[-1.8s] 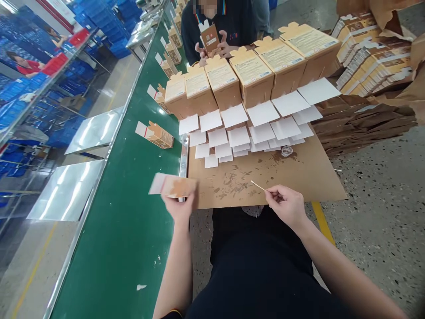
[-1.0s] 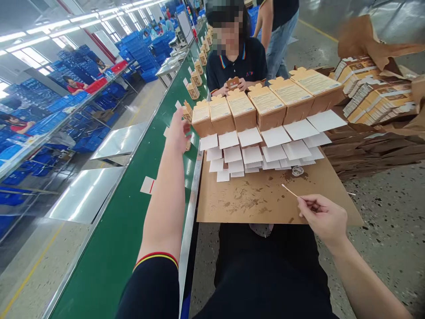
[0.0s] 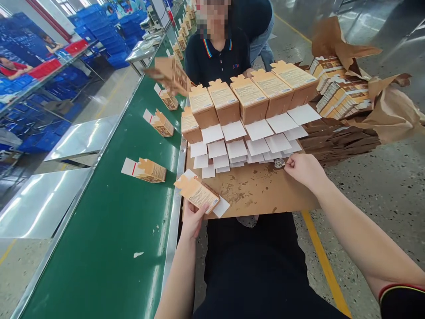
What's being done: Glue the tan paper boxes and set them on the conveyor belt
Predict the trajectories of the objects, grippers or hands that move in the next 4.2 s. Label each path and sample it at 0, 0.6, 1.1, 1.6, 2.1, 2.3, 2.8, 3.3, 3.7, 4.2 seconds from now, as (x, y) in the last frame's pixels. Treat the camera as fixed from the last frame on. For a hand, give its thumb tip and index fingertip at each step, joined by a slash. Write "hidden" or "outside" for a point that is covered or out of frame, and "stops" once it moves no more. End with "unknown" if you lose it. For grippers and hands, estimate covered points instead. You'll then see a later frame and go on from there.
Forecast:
thin glue swab: (284, 162) (233, 214) (244, 202) (250, 204) (262, 190) (270, 189) (273, 188) (240, 206) (233, 208) (238, 203)
tan paper box: (198, 192) (197, 191) (208, 198) (201, 202) (123, 200) stops
tan paper box: (191, 126) (191, 126) (191, 126) (191, 126) (191, 126) (191, 126) (188, 128) (196, 187) (200, 190) (208, 195)
left hand: (206, 203)/(197, 191) (211, 200)/(201, 192) (223, 209)/(204, 198) (211, 207)/(194, 201) (144, 208)/(117, 220) (139, 184)/(125, 181) (183, 127)/(183, 129) (205, 199)/(196, 187) (213, 202)/(199, 190) (220, 207)/(201, 195)
right hand: (279, 162)/(288, 169) (237, 217)/(239, 224) (252, 207)/(253, 213) (258, 208)/(258, 215) (268, 195)/(270, 201) (275, 193)/(276, 198) (279, 193)/(279, 197) (249, 210)/(249, 217) (239, 211)/(240, 219) (247, 207)/(247, 215)

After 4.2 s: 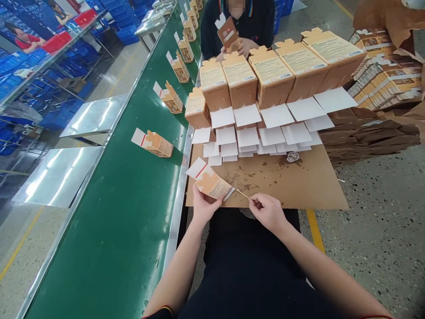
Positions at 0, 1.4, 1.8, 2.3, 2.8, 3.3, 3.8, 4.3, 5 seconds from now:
thin glue swab: (243, 194) (268, 188) (294, 179) (296, 160) (253, 193) (248, 195) (256, 199) (257, 191) (277, 190)
tan paper box: (213, 183) (159, 132) stops
tan paper box: (197, 108) (197, 108) (186, 112) (206, 184) (211, 177) (215, 181) (224, 188) (148, 181) (157, 149)
left hand: (224, 196)/(206, 182) (169, 119)/(171, 122) (179, 117)/(182, 119) (212, 195)/(206, 182) (222, 189)/(212, 181) (227, 194)/(213, 181) (234, 200)/(220, 187) (166, 184)/(143, 188) (166, 73)/(173, 91)
right hand: (252, 199)/(251, 206) (274, 194)/(274, 199) (301, 186)/(299, 190) (301, 164)/(301, 168) (265, 198)/(263, 203) (255, 200)/(254, 207) (264, 204)/(263, 211) (265, 197)/(266, 203) (285, 197)/(283, 202)

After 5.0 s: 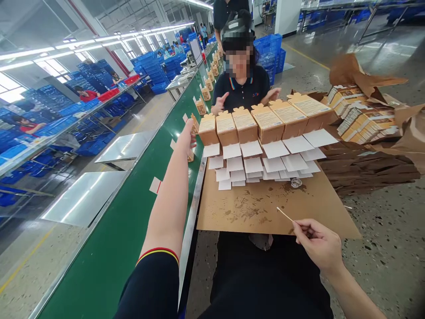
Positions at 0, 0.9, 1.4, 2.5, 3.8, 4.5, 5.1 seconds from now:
thin glue swab: (285, 215) (301, 186) (249, 227) (265, 226) (299, 184) (242, 219) (262, 216)
tan paper box: (209, 129) (217, 202) (218, 202) (177, 206) (186, 175) stops
tan paper box: hidden hidden hidden hidden hidden (213, 199) (225, 206)
left hand: (191, 119)/(194, 130) (227, 216)/(217, 202) (229, 216)/(218, 206) (194, 211)/(174, 208) unknown
right hand: (293, 222)/(292, 228) (299, 186)/(307, 193) (258, 232)/(258, 239) (272, 230)/(274, 239) (295, 181)/(308, 192) (249, 223)/(250, 230) (268, 221)/(269, 228)

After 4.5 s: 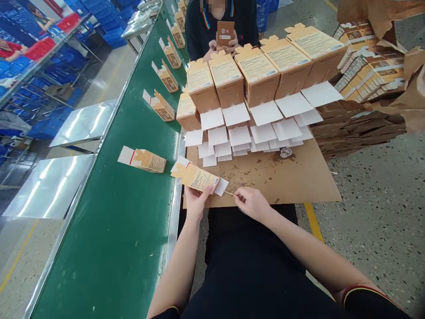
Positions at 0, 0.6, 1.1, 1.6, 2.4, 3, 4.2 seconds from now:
thin glue swab: (230, 193) (250, 188) (261, 185) (285, 175) (294, 153) (260, 178) (261, 190)
tan paper box: (198, 177) (212, 182) (140, 195) (156, 117) stops
tan paper box: hidden hidden hidden (188, 103) (161, 145) (199, 179) hidden
left hand: (211, 186)/(197, 175) (224, 191)/(207, 184) (160, 196)/(136, 201) (139, 156)/(121, 150) (169, 160)/(168, 141) (210, 187)/(200, 177) unknown
right hand: (237, 196)/(238, 202) (255, 193)/(256, 199) (266, 189)/(268, 194) (291, 180)/(291, 184) (298, 155)/(302, 160) (270, 184)/(267, 189) (266, 195)/(267, 201)

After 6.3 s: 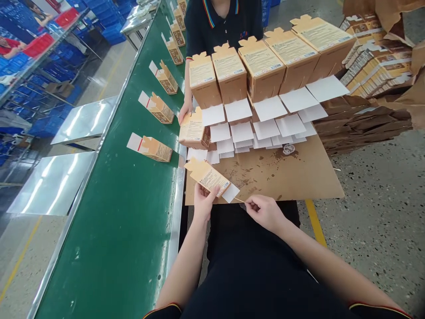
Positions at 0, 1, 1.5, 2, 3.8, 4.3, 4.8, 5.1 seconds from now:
thin glue swab: (240, 200) (265, 193) (280, 180) (296, 152) (265, 187) (276, 177) (299, 156) (292, 153)
tan paper box: (207, 177) (183, 195) (162, 86) stops
tan paper box: (193, 131) (193, 131) (193, 131) hidden (163, 187) (146, 176) stops
tan paper box: hidden hidden hidden hidden (188, 132) (188, 132) (192, 152) (195, 167)
left hand: (218, 185)/(209, 178) (203, 194)/(179, 190) (150, 190)/(130, 192) unknown
right hand: (247, 204)/(249, 211) (271, 198)/(273, 205) (286, 184)/(286, 190) (298, 157)/(304, 163) (271, 193)/(271, 199) (282, 182)/(282, 187) (303, 163)/(304, 168) (297, 154)/(300, 157)

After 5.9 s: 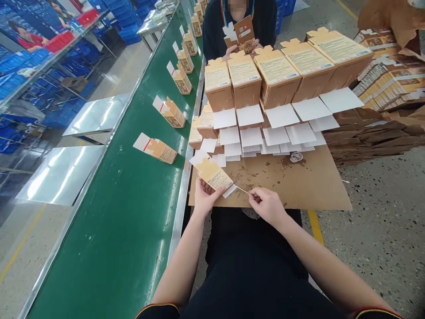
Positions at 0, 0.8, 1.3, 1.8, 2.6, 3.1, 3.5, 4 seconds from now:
thin glue swab: (242, 190) (261, 194) (289, 188) (304, 174) (240, 187) (257, 190) (267, 186) (286, 183)
tan paper box: (212, 175) (152, 181) (164, 141) stops
tan paper box: (196, 133) (196, 133) (196, 133) (176, 132) (209, 174) (220, 179) (149, 183) (151, 173)
left hand: (226, 188)/(210, 177) (172, 183)/(147, 183) (179, 147)/(175, 145) (179, 139)/(178, 142) (222, 181)/(207, 174) (229, 189)/(208, 180) (166, 180)/(142, 185) (173, 151)/(172, 150)
right hand: (251, 196)/(250, 202) (267, 197)/(268, 204) (296, 194)/(296, 199) (311, 180)/(311, 186) (247, 192)/(249, 199) (263, 195)/(265, 202) (273, 191)/(275, 197) (291, 189)/(293, 194)

